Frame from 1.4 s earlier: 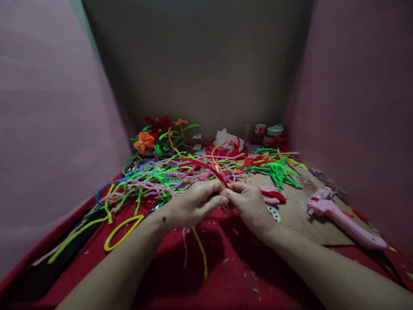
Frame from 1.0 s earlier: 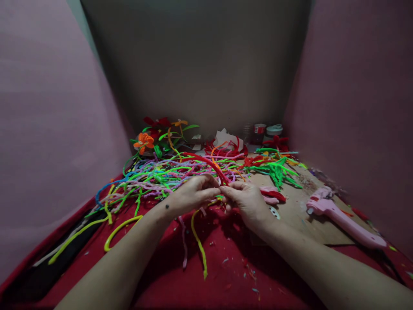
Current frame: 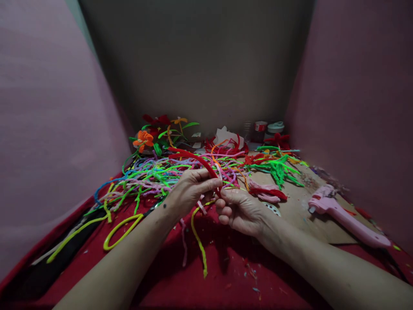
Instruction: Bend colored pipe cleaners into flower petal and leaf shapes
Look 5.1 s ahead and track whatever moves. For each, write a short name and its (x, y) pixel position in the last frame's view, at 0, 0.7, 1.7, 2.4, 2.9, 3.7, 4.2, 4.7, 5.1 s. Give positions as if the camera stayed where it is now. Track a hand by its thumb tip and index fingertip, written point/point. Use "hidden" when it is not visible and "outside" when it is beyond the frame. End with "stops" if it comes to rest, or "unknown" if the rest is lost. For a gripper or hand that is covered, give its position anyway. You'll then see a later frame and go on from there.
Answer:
red pipe cleaner: (212, 173) (208, 177) (211, 178) (216, 175) (221, 181) (213, 191) (223, 178) (218, 176) (212, 180)
left hand: (222, 182)/(220, 189) (217, 176)/(212, 185) (224, 182)/(219, 188) (221, 185)/(220, 188) (217, 185)/(217, 186) (217, 188)/(207, 195) (220, 188)/(215, 192) (213, 188)/(210, 192) (211, 185)/(205, 191)
right hand: (219, 196)/(219, 195) (215, 193)/(219, 200) (217, 192)/(214, 197) (221, 188)/(221, 193) (222, 190)/(223, 195) (223, 192)/(220, 200) (220, 192)/(221, 200) (217, 195)/(214, 202) (215, 195)/(217, 206)

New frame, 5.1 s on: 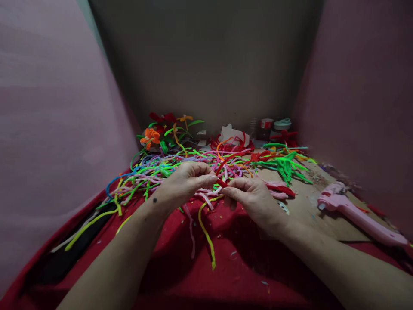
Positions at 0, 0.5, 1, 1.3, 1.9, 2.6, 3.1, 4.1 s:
red pipe cleaner: (219, 175) (221, 183) (225, 189) (226, 187) (227, 192) (233, 177) (229, 175) (235, 178)
left hand: (219, 179)/(213, 186) (220, 184)/(216, 191) (222, 180)/(222, 184) (224, 183)/(223, 186) (229, 178)/(225, 184) (236, 192)/(229, 196) (228, 177)/(221, 175) (236, 191)/(235, 195)
right hand: (222, 189)/(224, 200) (226, 185)/(222, 189) (223, 190)/(225, 197) (223, 189)/(227, 196) (224, 189)/(224, 196) (233, 183)/(237, 182) (234, 185)/(239, 186) (235, 188)/(238, 190)

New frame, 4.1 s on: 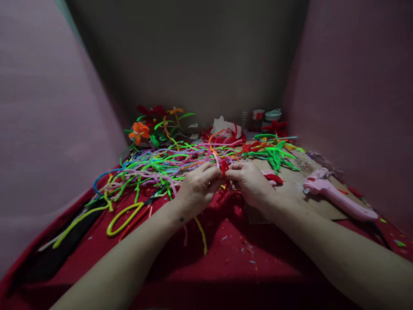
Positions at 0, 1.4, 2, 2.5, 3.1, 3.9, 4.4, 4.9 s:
red pipe cleaner: (224, 168) (219, 160) (221, 159) (222, 159) (225, 162) (225, 160) (225, 163) (224, 169)
left hand: (225, 181)/(223, 184) (217, 169)/(215, 172) (216, 171)/(215, 171) (212, 171)/(215, 171) (212, 173)/(215, 171) (214, 171)/(216, 169) (220, 176)/(217, 170) (220, 173)/(215, 176)
right hand: (224, 178)/(227, 180) (217, 173)/(219, 173) (225, 159)/(230, 163) (222, 162)/(229, 167) (219, 167)/(221, 172) (220, 169)/(222, 167) (219, 170)/(221, 171) (222, 167)/(224, 166)

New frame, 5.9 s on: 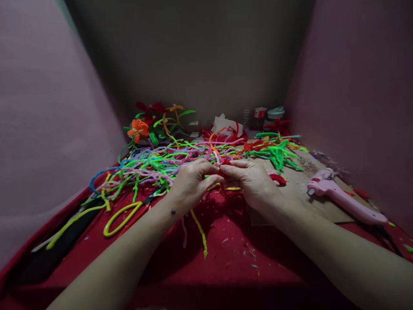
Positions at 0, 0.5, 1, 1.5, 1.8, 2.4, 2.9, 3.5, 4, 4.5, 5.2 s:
red pipe cleaner: (225, 165) (220, 166) (218, 170) (213, 179) (213, 182) (216, 180) (216, 168) (216, 174) (216, 178) (215, 184) (215, 183)
left hand: (220, 176)/(220, 176) (217, 177)/(213, 178) (218, 168)/(220, 168) (213, 173)/(209, 179) (216, 177)/(210, 182) (217, 177)/(214, 179) (210, 163)/(210, 166) (216, 179)/(215, 178) (216, 175)/(217, 173) (216, 181)/(213, 186) (215, 178)/(211, 183)
right hand: (221, 169)/(221, 170) (219, 173)/(218, 174) (215, 176)/(215, 186) (211, 184)/(211, 190) (211, 187)/(213, 195) (210, 186)/(215, 192) (215, 176)/(218, 181) (213, 180)/(216, 183) (211, 186)/(216, 189) (210, 193)/(214, 195) (208, 190)/(213, 195)

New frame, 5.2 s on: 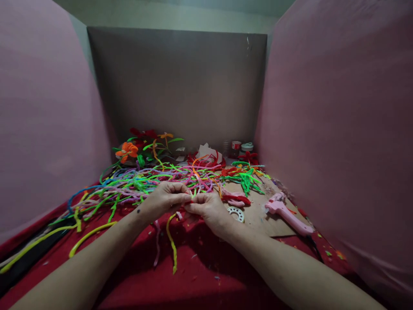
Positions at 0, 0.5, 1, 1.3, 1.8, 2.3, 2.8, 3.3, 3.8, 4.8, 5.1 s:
red pipe cleaner: (191, 201) (192, 201) (197, 187) (195, 189) (191, 199) (189, 206) (187, 200) (189, 199) (188, 194) (194, 185) (194, 188)
left hand: (192, 197)/(188, 202) (193, 194)/(188, 202) (194, 201)/(193, 207) (191, 199)/(188, 204) (193, 194)/(194, 196) (193, 198)/(190, 205) (189, 190)/(190, 194) (190, 193)/(191, 197) (190, 197)/(191, 201) (190, 191)/(190, 190) (195, 194)/(195, 196)
right hand: (185, 207)/(188, 212) (185, 205)/(191, 212) (193, 195)/(198, 199) (191, 196)/(194, 200) (187, 208)/(187, 205) (187, 209)/(185, 207) (186, 206)/(189, 209) (188, 206)/(190, 208) (185, 206)/(189, 211) (194, 190)/(195, 192) (194, 193)/(192, 193)

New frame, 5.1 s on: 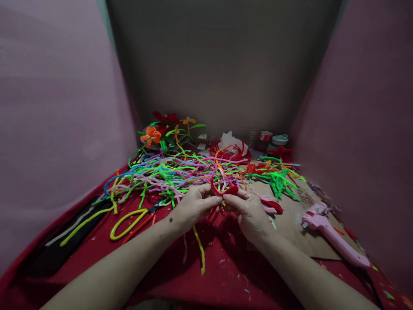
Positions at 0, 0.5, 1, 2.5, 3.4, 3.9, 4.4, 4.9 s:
red pipe cleaner: (224, 190) (227, 195) (230, 200) (230, 199) (222, 201) (221, 203) (226, 200) (224, 202)
left hand: (226, 200)/(224, 199) (218, 202)/(222, 204) (220, 202)/(218, 204) (222, 199)/(214, 213) (221, 201)/(221, 213) (225, 205)/(226, 217) (225, 213)/(217, 220) (224, 212)/(216, 219)
right hand: (224, 197)/(221, 196) (221, 197)/(224, 208) (223, 203)/(221, 206) (222, 203)/(225, 208) (227, 193)/(228, 204) (226, 192)/(230, 205) (225, 192)/(230, 207) (231, 189)/(232, 207)

